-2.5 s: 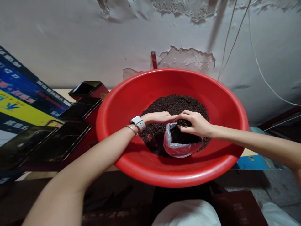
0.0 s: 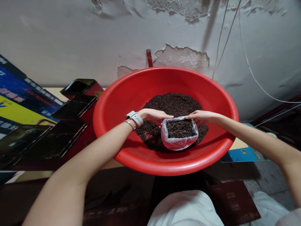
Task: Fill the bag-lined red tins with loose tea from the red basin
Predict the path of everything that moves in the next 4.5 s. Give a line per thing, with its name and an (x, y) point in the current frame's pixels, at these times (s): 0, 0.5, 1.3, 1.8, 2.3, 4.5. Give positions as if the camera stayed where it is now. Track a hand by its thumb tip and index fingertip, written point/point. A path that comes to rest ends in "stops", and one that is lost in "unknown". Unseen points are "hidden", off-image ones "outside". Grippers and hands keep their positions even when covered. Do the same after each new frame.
clear plastic liner bag: (179, 134) (181, 130) (183, 125) (183, 121) (180, 123) (182, 125)
left hand: (176, 119)/(170, 128) (171, 123)/(167, 119) (169, 126)/(166, 126) (158, 114)/(157, 112) (171, 145)/(174, 145) unknown
right hand: (184, 119)/(188, 123) (193, 119)/(193, 115) (198, 111)/(196, 110) (202, 118)/(199, 110) (200, 137)/(197, 141) (185, 124)/(180, 124)

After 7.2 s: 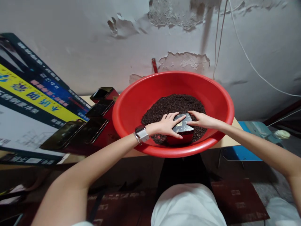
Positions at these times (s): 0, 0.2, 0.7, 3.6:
red tea tin: (180, 134) (180, 134) (180, 133) (248, 141)
glossy black tin lid: (182, 124) (182, 123) (182, 124) (256, 137)
left hand: (182, 138)/(186, 116) (180, 139)/(186, 116) (178, 138)/(186, 116) (97, 121)/(89, 123)
right hand: (188, 122)/(186, 112) (187, 125)/(183, 112) (188, 124)/(183, 113) (276, 159)/(280, 163)

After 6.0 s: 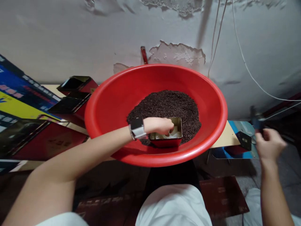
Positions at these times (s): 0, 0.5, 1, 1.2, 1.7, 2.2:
clear plastic liner bag: (169, 132) (168, 128) (164, 126) (166, 125) (164, 121) (167, 127)
glossy black tin lid: (256, 121) (244, 127) (228, 136) (220, 140) hidden hidden
left hand: (167, 133)/(169, 135) (162, 121)/(163, 124) (157, 115)/(159, 116) (160, 115)/(164, 114) (158, 112)/(159, 116) (159, 122)/(151, 129)
right hand: (255, 130)/(257, 134) (224, 138)/(220, 139) (173, 129)/(178, 129) (177, 116)/(175, 120) (167, 130)/(167, 119) (182, 139)/(179, 126)

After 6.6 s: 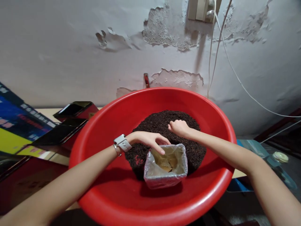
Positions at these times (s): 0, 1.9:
red tea tin: (165, 168) (164, 160)
clear plastic liner bag: (165, 164) (163, 154)
left hand: (166, 155)/(173, 150) (166, 140)/(162, 146)
right hand: (169, 125)/(172, 127) (175, 148)/(174, 146)

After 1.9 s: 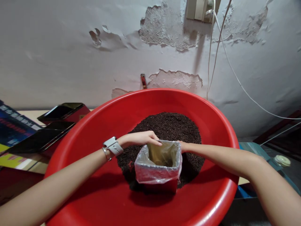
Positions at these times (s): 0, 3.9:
left hand: (163, 147)/(158, 153) (160, 139)/(161, 143)
right hand: (173, 154)/(172, 151) (157, 137)/(158, 140)

